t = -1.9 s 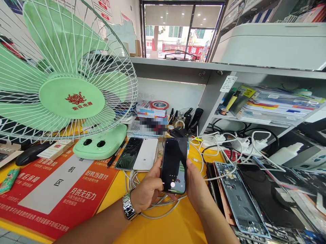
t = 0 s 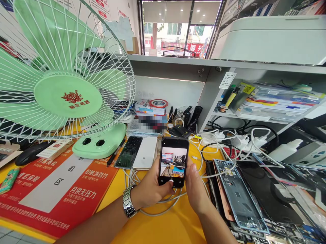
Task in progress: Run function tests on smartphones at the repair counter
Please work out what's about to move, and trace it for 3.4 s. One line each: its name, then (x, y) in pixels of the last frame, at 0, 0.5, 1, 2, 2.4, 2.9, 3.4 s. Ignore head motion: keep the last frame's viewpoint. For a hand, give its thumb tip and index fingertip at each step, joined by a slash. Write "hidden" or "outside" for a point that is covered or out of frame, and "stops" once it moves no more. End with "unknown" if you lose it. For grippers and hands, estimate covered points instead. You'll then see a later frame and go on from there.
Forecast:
left hand: (180, 181)/(173, 155) (179, 181)/(173, 156) (177, 186)/(173, 157) (178, 189)/(171, 152) (177, 189)/(171, 153) (184, 191)/(172, 152) (172, 181)/(171, 153)
right hand: (190, 162)/(178, 149) (191, 163)/(178, 149) (196, 156)/(176, 149) (201, 156)/(177, 150) stops

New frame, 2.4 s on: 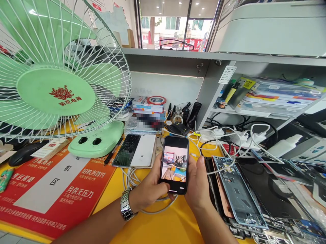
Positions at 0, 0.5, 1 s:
left hand: (175, 188)/(170, 151) (182, 189)/(170, 150) (171, 179)/(170, 151)

